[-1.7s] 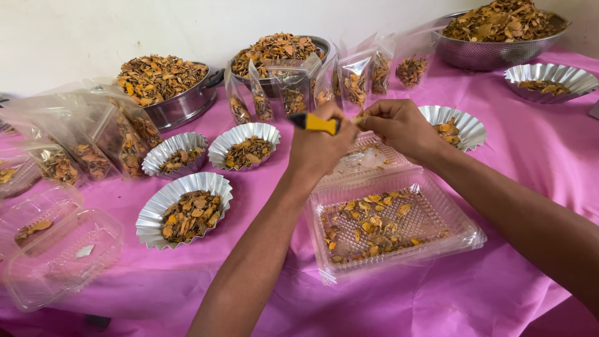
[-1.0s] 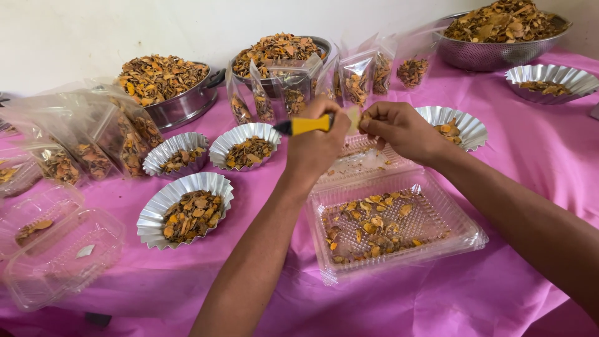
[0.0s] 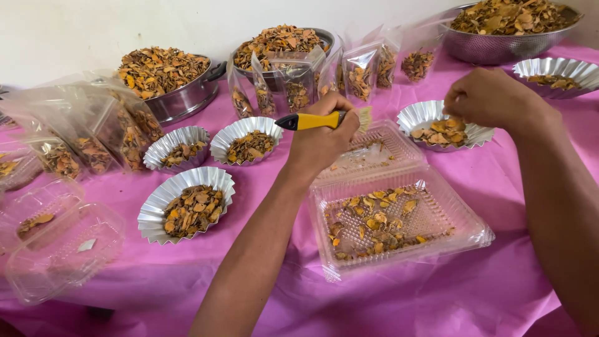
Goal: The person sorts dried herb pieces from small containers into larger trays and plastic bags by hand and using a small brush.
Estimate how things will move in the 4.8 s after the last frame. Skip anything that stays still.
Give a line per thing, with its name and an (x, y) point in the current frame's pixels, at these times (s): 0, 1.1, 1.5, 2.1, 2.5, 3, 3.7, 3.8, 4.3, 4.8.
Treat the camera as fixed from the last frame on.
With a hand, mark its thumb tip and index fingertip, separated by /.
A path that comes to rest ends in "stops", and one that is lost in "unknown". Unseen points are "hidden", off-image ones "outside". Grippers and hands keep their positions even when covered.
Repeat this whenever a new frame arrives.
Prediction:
yellow and black handled brush: (326, 120) (330, 123) (331, 124) (323, 124) (326, 127) (340, 126) (331, 118) (320, 117) (331, 122) (324, 118)
brown dried herb slice: hidden hidden hidden (378, 140) (369, 114) (372, 106) (378, 116) stops
left hand: (357, 115)/(355, 121) (356, 116)/(357, 118) (358, 119)/(355, 125) (356, 116)/(354, 121) (356, 109)/(356, 113) (365, 127)/(359, 133) (361, 118)/(360, 124) (356, 113)/(358, 117) (361, 116)/(360, 119) (354, 110)/(353, 117)
right hand: (456, 107)/(459, 123) (391, 233)/(385, 229) (394, 245)/(389, 228) (388, 134)/(384, 144) (374, 117)/(369, 114) (376, 105)/(376, 107) (373, 119)/(367, 119) (372, 113)/(369, 116) (381, 118)/(369, 112) (387, 123)/(371, 113)

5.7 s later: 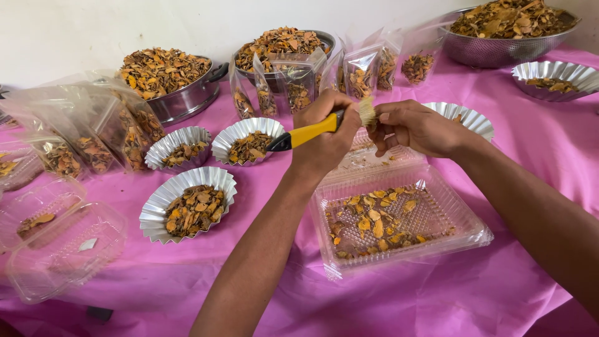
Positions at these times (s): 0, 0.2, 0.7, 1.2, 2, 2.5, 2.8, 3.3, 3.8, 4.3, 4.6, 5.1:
yellow and black handled brush: (322, 128) (336, 125) (330, 129) (330, 131) (313, 126) (329, 121) (340, 123) (308, 117) (330, 123) stops
oval tan herb slice: (409, 206) (409, 206) (409, 206) (410, 206) (362, 108) (363, 112) (371, 102) (368, 108) hidden hidden hidden hidden
left hand: (354, 103)/(353, 110) (363, 127)/(360, 130) (357, 113)/(360, 116) (359, 114)/(359, 118) (339, 100)/(340, 109) (355, 116)/(354, 124) (358, 125)/(352, 133) (342, 104)/(345, 109) (361, 119)/(357, 127) stops
right hand: (381, 117)/(360, 123) (388, 113)/(367, 120) (435, 118)/(464, 123) (421, 211)/(409, 206) (363, 109)/(361, 113) (364, 109)/(363, 115) (374, 101)/(373, 105) (369, 109)/(368, 114) (399, 103)/(415, 118) (399, 155)/(391, 154) (383, 235)/(364, 226) (380, 230)/(374, 227)

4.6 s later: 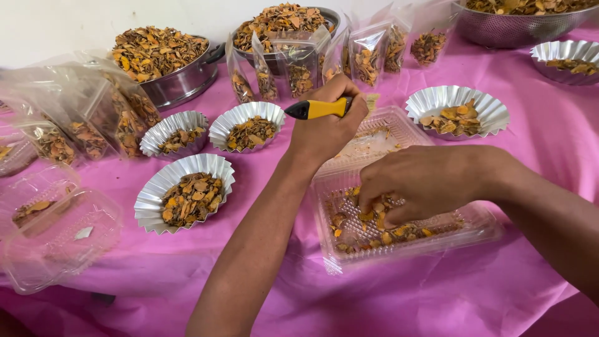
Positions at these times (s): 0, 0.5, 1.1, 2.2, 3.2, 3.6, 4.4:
yellow and black handled brush: (331, 108) (333, 110) (322, 110) (312, 94) (329, 108) stops
long orange herb slice: (381, 221) (379, 217) (376, 105) (374, 98) hidden hidden hidden
round orange herb slice: hidden hidden (354, 212) (354, 212) (354, 212) (355, 201) (378, 93)
left hand: (361, 99)/(356, 109) (363, 101)/(360, 107) (355, 93)/(356, 100) (354, 100)/(354, 105) (356, 85)/(349, 79) (360, 88)/(353, 79) (359, 109)/(357, 110)
right hand: (387, 227)/(367, 217) (383, 221)/(377, 218) (382, 110)/(380, 110) (377, 100)/(376, 103) (358, 210)/(356, 207) (357, 193)/(347, 199) (386, 93)/(383, 92)

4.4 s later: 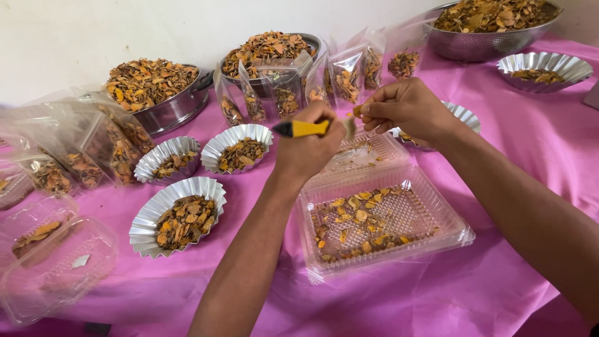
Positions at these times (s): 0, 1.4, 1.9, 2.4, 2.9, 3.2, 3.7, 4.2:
yellow and black handled brush: (315, 128) (307, 128) (295, 125) (305, 126) (325, 135) (326, 136) stops
round orange herb slice: (358, 110) (357, 114) (355, 117) (357, 116) (394, 88) (391, 94) (387, 97) (387, 98)
left hand: (339, 127)/(338, 128) (333, 121)/(334, 121) (323, 112)/(323, 115) (336, 120)/(338, 119) (346, 132)/(341, 138) (348, 134)/(342, 138) (352, 137)/(346, 137) (353, 137)/(347, 138)
right hand: (365, 110)/(362, 109) (361, 114)/(358, 111) (360, 117)/(357, 114) (360, 119)/(360, 117) (401, 89)/(412, 99) (398, 94)/(406, 103) (393, 98)/(393, 96) (395, 99)/(394, 98)

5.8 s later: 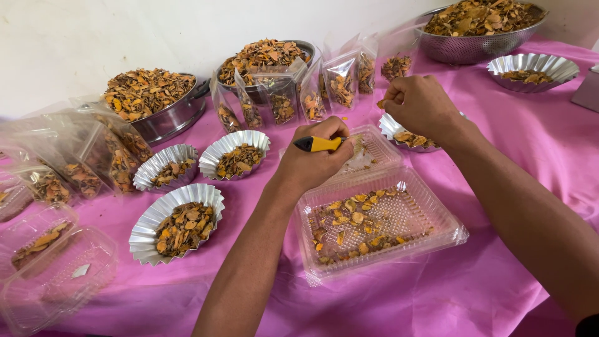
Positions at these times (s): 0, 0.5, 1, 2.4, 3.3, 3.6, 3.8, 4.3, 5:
yellow and black handled brush: (328, 144) (330, 145) (330, 145) (317, 134) (320, 138) (312, 137) (301, 136) (310, 137) (310, 135)
brown dried herb slice: hidden hidden hidden hidden hidden (361, 145) (360, 127) (361, 113) (359, 113)
left hand: (352, 143)/(345, 142) (353, 144)/(346, 143) (353, 144)/(347, 143) (337, 127)/(335, 129) (341, 128)/(337, 132) (335, 124)/(334, 128) (327, 117)/(327, 124) (340, 123)/(338, 130) (339, 127)/(338, 130)
right hand: (387, 105)/(389, 105) (387, 107)/(389, 107) (386, 108)/(389, 108) (376, 191)/(364, 191) (351, 200)/(351, 207) (365, 141)/(362, 150) (363, 124)/(364, 131) (362, 112)/(363, 116) (362, 113)/(363, 115)

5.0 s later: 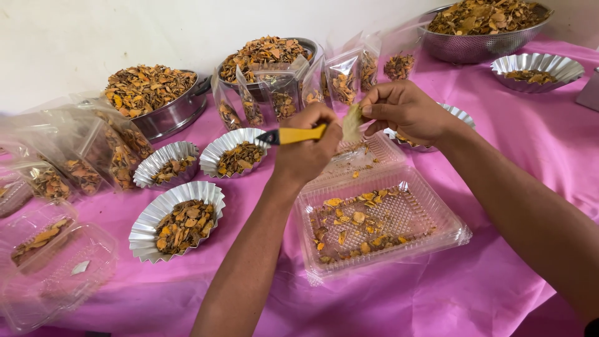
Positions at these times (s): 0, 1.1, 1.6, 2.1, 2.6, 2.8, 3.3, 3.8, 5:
yellow and black handled brush: (310, 134) (307, 133) (318, 135) (309, 134) (322, 137) (313, 135) (311, 135) (308, 137) (311, 133)
brown dried herb slice: (360, 112) (355, 115) (359, 109) (358, 111) (371, 97) hidden hidden hidden hidden
tiny orange herb fragment: (356, 174) (356, 174) (356, 174) (356, 174) (356, 174) (356, 174) (354, 175) (362, 122) hidden
left hand: (339, 126)/(339, 129) (331, 112)/(330, 120) (343, 117)/(343, 122) (332, 111)/(335, 112) (345, 128)/(344, 131) (336, 122)/(336, 129) (332, 118)/(334, 123) stops
right hand: (363, 112)/(364, 114) (361, 116)/(358, 107) (363, 110)/(357, 104) (362, 109)/(358, 102) (378, 100)/(373, 90) (421, 108)/(410, 103) (359, 169)/(359, 173) (372, 121)/(369, 125) (351, 194)/(334, 201)

